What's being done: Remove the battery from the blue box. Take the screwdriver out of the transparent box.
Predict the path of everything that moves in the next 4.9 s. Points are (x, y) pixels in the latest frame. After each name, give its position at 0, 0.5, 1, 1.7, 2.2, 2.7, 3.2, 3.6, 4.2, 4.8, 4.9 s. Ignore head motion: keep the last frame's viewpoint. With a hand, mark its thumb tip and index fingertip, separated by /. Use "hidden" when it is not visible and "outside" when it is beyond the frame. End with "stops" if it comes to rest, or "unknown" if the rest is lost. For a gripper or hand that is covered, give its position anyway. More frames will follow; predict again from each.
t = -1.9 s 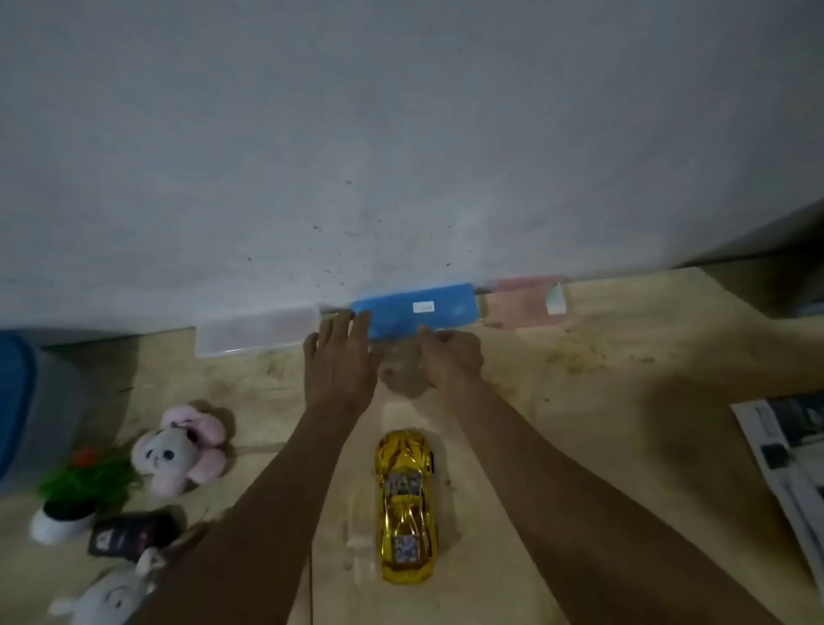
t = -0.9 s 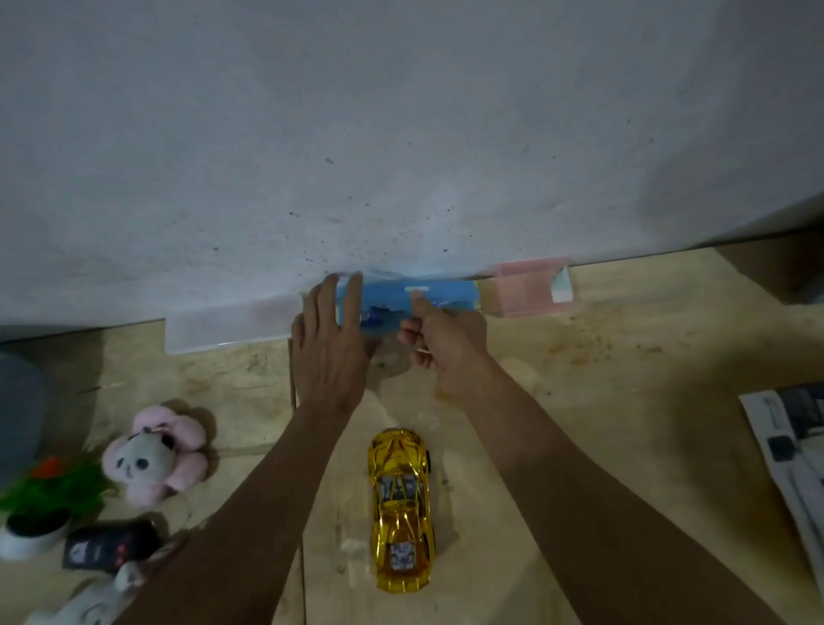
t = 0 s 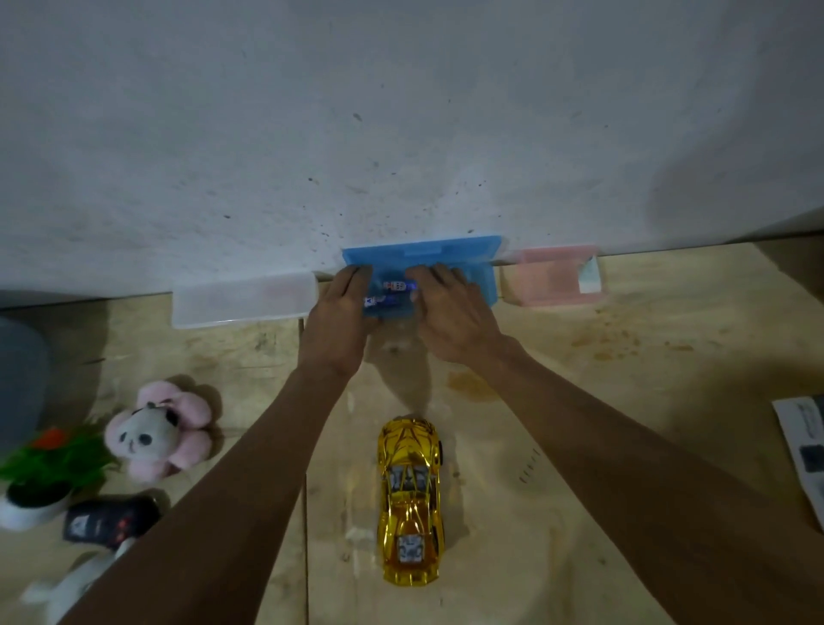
bunch of blue batteries: (390, 292) (367, 312) (372, 314) (490, 280) (501, 298) (476, 322) (456, 344) (450, 347) (442, 351) (457, 351) (457, 351)
left hand: (365, 322)/(362, 268) (363, 317)/(362, 268) (365, 321)/(362, 267) (369, 323)/(354, 285) (368, 326)/(377, 290) (383, 322)/(375, 292) (387, 310)/(383, 274) (382, 321)/(382, 276) (383, 323)/(383, 275) (247, 344)/(226, 305) (218, 341)/(197, 300)
right hand: (418, 299)/(410, 276) (387, 312)/(396, 305) (379, 297)/(392, 297) (491, 247)/(478, 275) (491, 274)/(488, 277) (458, 301)/(462, 274) (436, 332)/(447, 332) (424, 342)/(433, 334) (410, 358)/(435, 323) (311, 341)/(311, 342) (282, 341)/(290, 339)

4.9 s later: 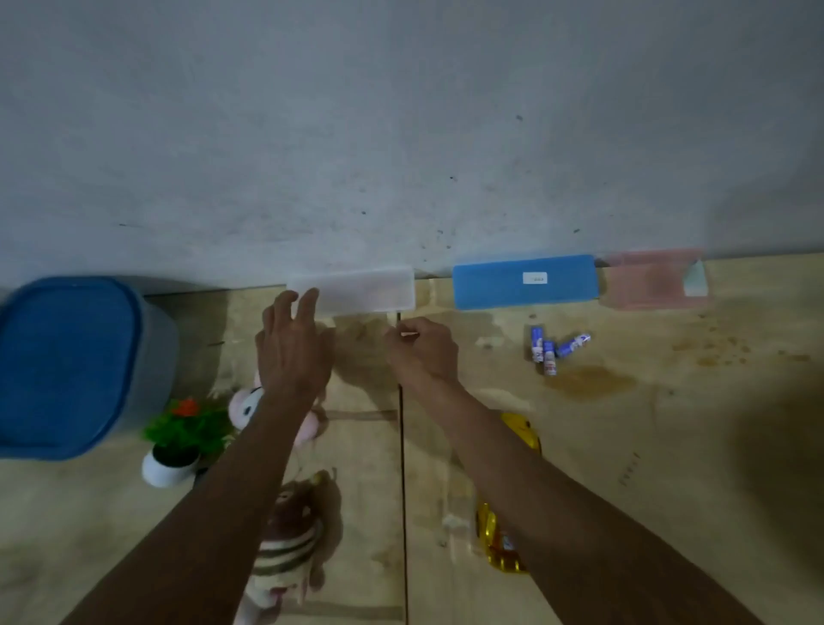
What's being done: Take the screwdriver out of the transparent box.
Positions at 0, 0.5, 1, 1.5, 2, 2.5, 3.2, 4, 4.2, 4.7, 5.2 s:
red and clear screwdriver: hidden hidden hidden hidden hidden hidden hidden (326, 299) (326, 299) (324, 327) (374, 332)
left hand: (327, 330)/(311, 291) (309, 319)/(308, 280) (306, 320)/(307, 282) (311, 324)/(305, 281) (301, 329)/(284, 290) (304, 320)/(299, 307) (319, 313)/(299, 296) (324, 311)/(301, 277) (322, 325)/(302, 294) (314, 334)/(304, 295) (311, 333)/(299, 298)
right hand: (386, 332)/(390, 331) (355, 300)/(337, 318) (351, 298)/(341, 312) (353, 306)/(348, 322) (348, 316)/(352, 326) (357, 313)/(349, 327) (353, 297)/(350, 309) (364, 292)/(359, 271) (367, 312)/(354, 290) (358, 315)/(351, 306) (402, 308)/(414, 263)

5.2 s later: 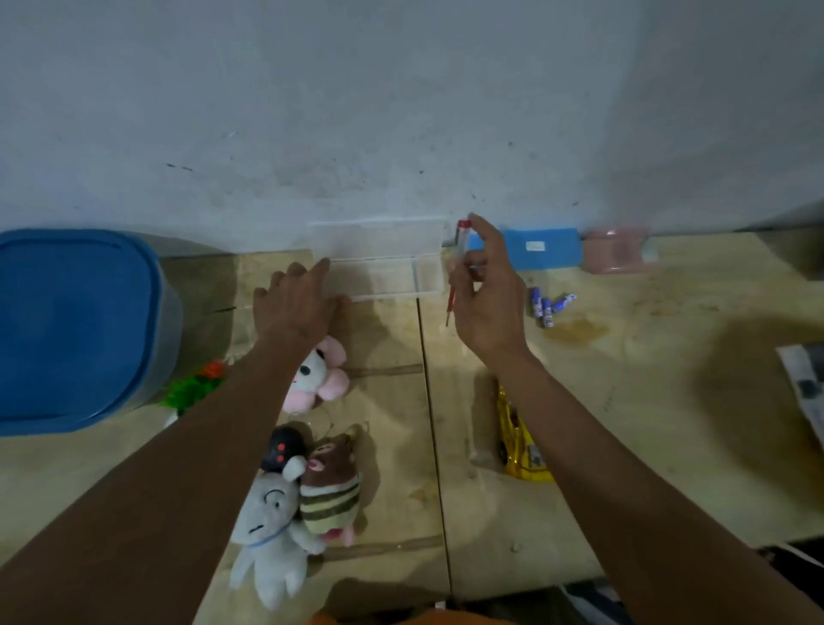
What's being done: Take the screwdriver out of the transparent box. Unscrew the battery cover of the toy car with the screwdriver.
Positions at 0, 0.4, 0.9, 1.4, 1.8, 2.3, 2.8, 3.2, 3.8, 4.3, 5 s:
red and clear screwdriver: (456, 271) (645, 338) (721, 389) (746, 385) (789, 470) outside outside outside outside outside outside
gold toy car: (520, 438) (520, 438) (547, 408) (627, 455) (620, 515) (695, 577) outside outside outside outside outside
black battery cover: hidden hidden hidden hidden (590, 483) (637, 514) outside outside outside outside outside
left hand: (342, 293)/(324, 261) (517, 353)/(486, 310) (551, 431)/(560, 377) (649, 440)/(590, 374) (588, 487)/(568, 402) (672, 566)/(630, 437) outside outside outside outside outside
right hand: (459, 258)/(471, 218) (627, 313)/(661, 279) (684, 363)/(703, 327) (698, 343)/(729, 301) (731, 397)/(768, 341) (749, 435)/outside outside outside outside outside outside

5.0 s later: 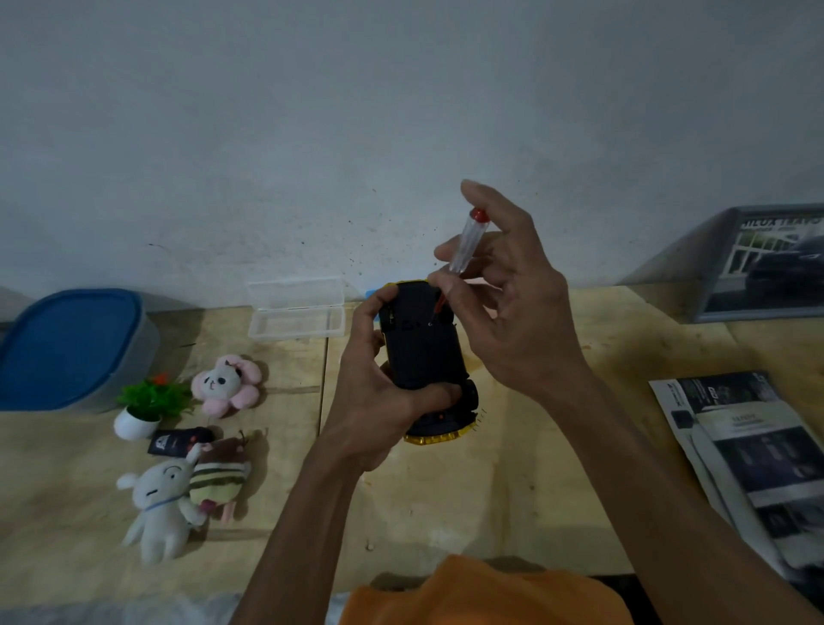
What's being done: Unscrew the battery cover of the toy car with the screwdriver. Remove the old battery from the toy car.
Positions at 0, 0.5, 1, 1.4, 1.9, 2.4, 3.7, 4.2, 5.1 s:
red and clear screwdriver: (457, 264) (454, 272) (457, 271) (439, 277) (421, 319) (369, 366) (433, 402) (448, 406) (459, 465)
gold toy car: (426, 361) (426, 364) (424, 368) (417, 371) (393, 380) (360, 406) (342, 435) (343, 423) (381, 416)
black battery cover: (425, 353) (425, 357) (423, 360) (415, 363) (389, 372) (347, 394) (415, 428) (422, 426) (422, 426)
blue AA battery: hidden hidden hidden hidden hidden hidden (338, 417) (341, 406) (377, 401)
blue AA battery: hidden hidden hidden hidden hidden hidden (340, 429) (343, 417) (380, 413)
blue AA battery: hidden hidden hidden hidden hidden hidden (342, 440) (343, 427) (382, 424)
left hand: (459, 403)/(408, 291) (458, 407)/(410, 294) (453, 410)/(406, 298) (443, 415)/(403, 300) (421, 426)/(380, 307) (381, 448)/(352, 334) (362, 464)/(327, 384) (362, 453)/(331, 373) (402, 448)/(365, 365)
right hand: (446, 271)/(475, 188) (442, 274)/(469, 192) (448, 272)/(472, 192) (430, 275)/(454, 187) (403, 319)/(388, 309) (354, 366)/(341, 354) (423, 413)/(426, 415) (443, 411)/(438, 419) (420, 372)/(417, 374)

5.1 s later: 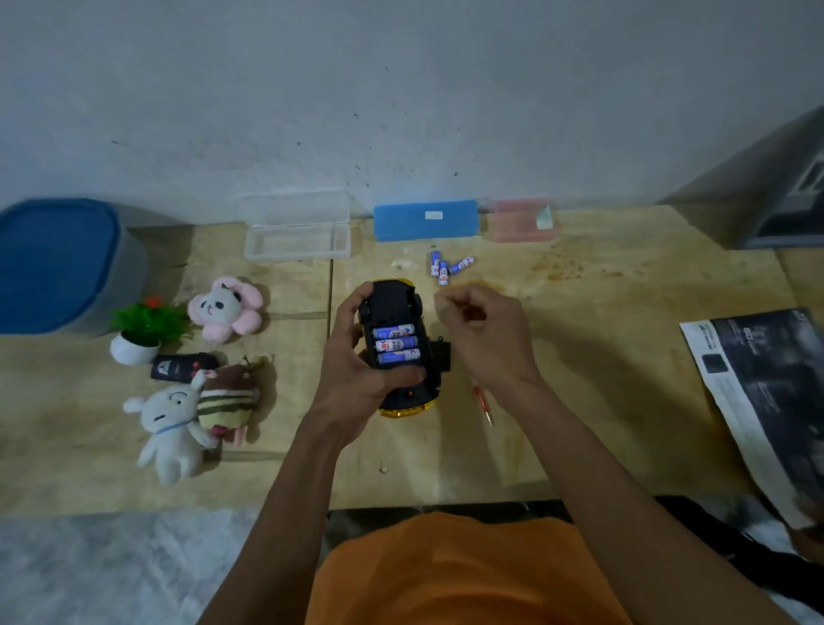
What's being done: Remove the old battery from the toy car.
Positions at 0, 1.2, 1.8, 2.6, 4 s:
gold toy car: (398, 348) (418, 333) (409, 328) (407, 329) (391, 327)
blue AA battery: (394, 331) (438, 292) hidden hidden (450, 306)
blue AA battery: (397, 344) (417, 328) hidden hidden (431, 284)
blue AA battery: (399, 356) (419, 341) hidden hidden (391, 336)
left hand: (421, 382)/(380, 291) (444, 366)/(402, 273) (434, 363)/(402, 268) (430, 365)/(397, 269) (410, 367)/(374, 269)
right hand: (443, 300)/(438, 303) (444, 272)/(437, 264) (395, 322)/(391, 319) (390, 319)/(391, 323) (434, 257)/(416, 267)

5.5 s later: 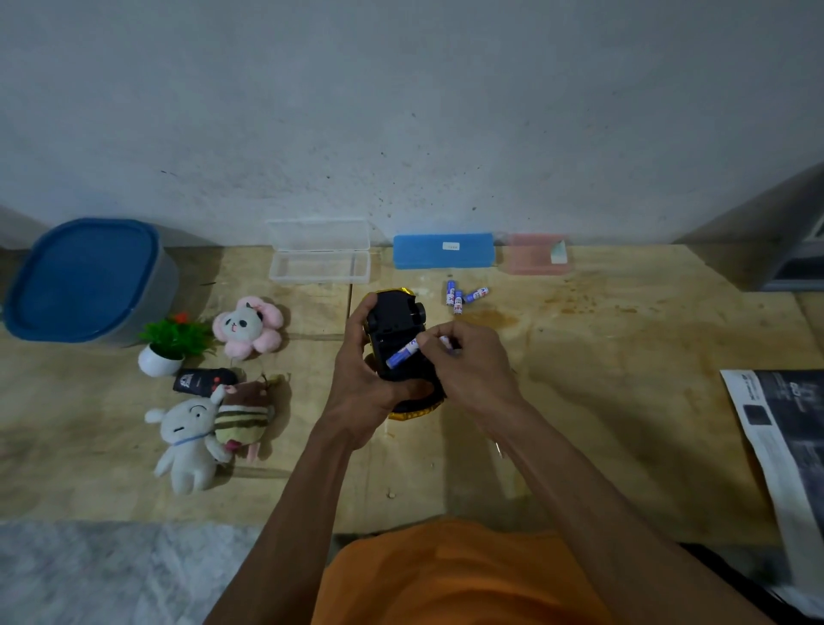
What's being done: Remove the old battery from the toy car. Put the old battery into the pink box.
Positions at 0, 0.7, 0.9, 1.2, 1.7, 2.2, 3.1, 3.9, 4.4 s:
gold toy car: (403, 354) (372, 383) (359, 392) (366, 399) (387, 385) (383, 383) (360, 376) stops
blue AA battery: hidden (461, 368) (455, 372) (437, 398) (445, 405) (433, 393) (568, 315) (555, 296) (588, 247)
blue AA battery: (404, 353) (442, 334) (444, 359) hidden hidden hidden hidden hidden (577, 244)
left hand: (429, 394)/(387, 301) (396, 425)/(355, 331) (374, 434)/(340, 340) (371, 438)/(347, 348) (391, 422)/(377, 339) (387, 421)/(371, 339) (512, 288)/(502, 266) (530, 268)/(516, 244) (508, 270)/(511, 240)
right hand: (423, 332)/(419, 338) (446, 324)/(442, 328) (438, 321)/(437, 337) (421, 345)/(426, 366) (435, 365)/(436, 375) (423, 356)/(421, 362) (555, 274)/(558, 279) (551, 259)/(550, 271) (571, 226)/(563, 227)

